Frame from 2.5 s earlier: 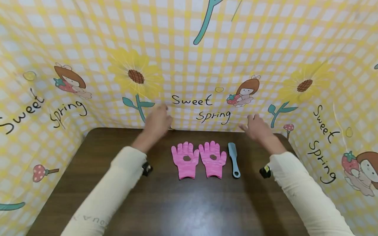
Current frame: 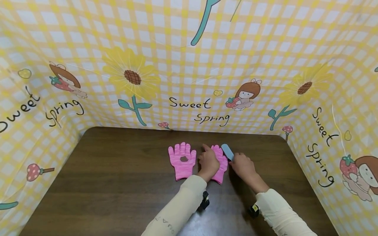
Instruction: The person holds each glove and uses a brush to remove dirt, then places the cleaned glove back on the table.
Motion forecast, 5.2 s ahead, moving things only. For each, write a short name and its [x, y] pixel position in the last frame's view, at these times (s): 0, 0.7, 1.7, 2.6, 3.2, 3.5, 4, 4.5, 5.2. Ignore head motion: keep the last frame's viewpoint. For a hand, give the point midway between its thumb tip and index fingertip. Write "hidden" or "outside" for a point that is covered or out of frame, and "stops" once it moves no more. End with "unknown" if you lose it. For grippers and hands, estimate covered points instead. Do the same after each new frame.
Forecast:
pink knit glove: [219, 163] [201, 170] [207, 157] [207, 154] [206, 156] [206, 155] [208, 155] [211, 157] [212, 156]
light blue scrub brush: [232, 157] [235, 162] [227, 152] [221, 154] [224, 156] [221, 155] [223, 156] [227, 152] [227, 154]
left hand: [203, 151] [192, 164] [195, 148] [199, 149] [196, 149] [198, 149] [199, 149] [200, 150] [202, 150]
right hand: [226, 161] [231, 166] [220, 154] [214, 158] [217, 159] [215, 160] [217, 161] [220, 158] [221, 159]

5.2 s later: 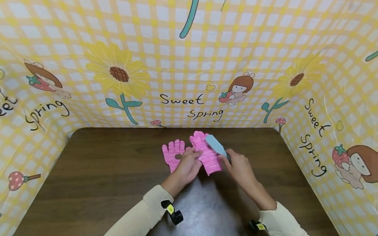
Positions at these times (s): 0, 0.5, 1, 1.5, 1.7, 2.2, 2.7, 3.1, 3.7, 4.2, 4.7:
light blue scrub brush: [221, 151] [226, 149] [222, 150] [226, 151] [228, 150] [223, 151] [229, 152] [234, 152] [222, 154] [224, 152] [226, 150]
right hand: [216, 156] [220, 153] [216, 155] [221, 154] [222, 154] [218, 155] [223, 156] [227, 155] [216, 160] [218, 157] [220, 155]

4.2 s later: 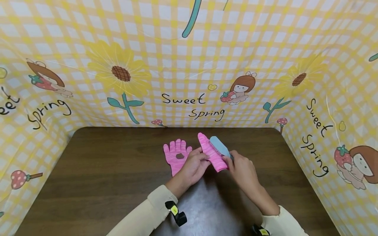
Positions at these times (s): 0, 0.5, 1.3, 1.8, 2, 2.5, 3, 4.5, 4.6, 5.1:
light blue scrub brush: [225, 152] [228, 150] [232, 148] [223, 152] [225, 151] [229, 150] [220, 155] [226, 148] [221, 151] [222, 152]

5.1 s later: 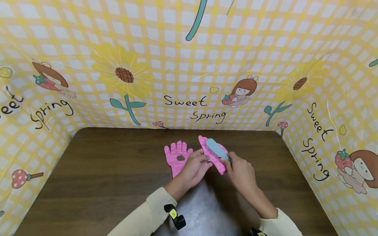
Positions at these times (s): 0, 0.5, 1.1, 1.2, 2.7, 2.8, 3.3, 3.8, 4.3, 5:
light blue scrub brush: [223, 154] [225, 153] [232, 149] [232, 149] [228, 150] [229, 149] [217, 156] [221, 151] [224, 149] [226, 148]
right hand: [218, 158] [220, 157] [226, 154] [226, 153] [222, 154] [223, 153] [213, 161] [216, 156] [218, 154] [220, 152]

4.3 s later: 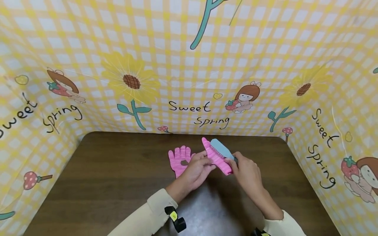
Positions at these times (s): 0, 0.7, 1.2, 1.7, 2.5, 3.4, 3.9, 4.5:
light blue scrub brush: [227, 154] [229, 153] [235, 151] [224, 158] [231, 153] [234, 152] [223, 158] [228, 155]

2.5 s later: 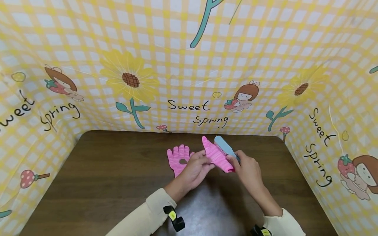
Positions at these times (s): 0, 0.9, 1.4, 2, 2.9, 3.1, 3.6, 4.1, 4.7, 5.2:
light blue scrub brush: [230, 152] [233, 150] [222, 157] [226, 154] [231, 152] [231, 152] [234, 151] [236, 149] [227, 150] [222, 149]
right hand: [223, 157] [227, 154] [218, 161] [220, 159] [225, 157] [226, 157] [229, 156] [229, 155] [216, 162] [210, 164]

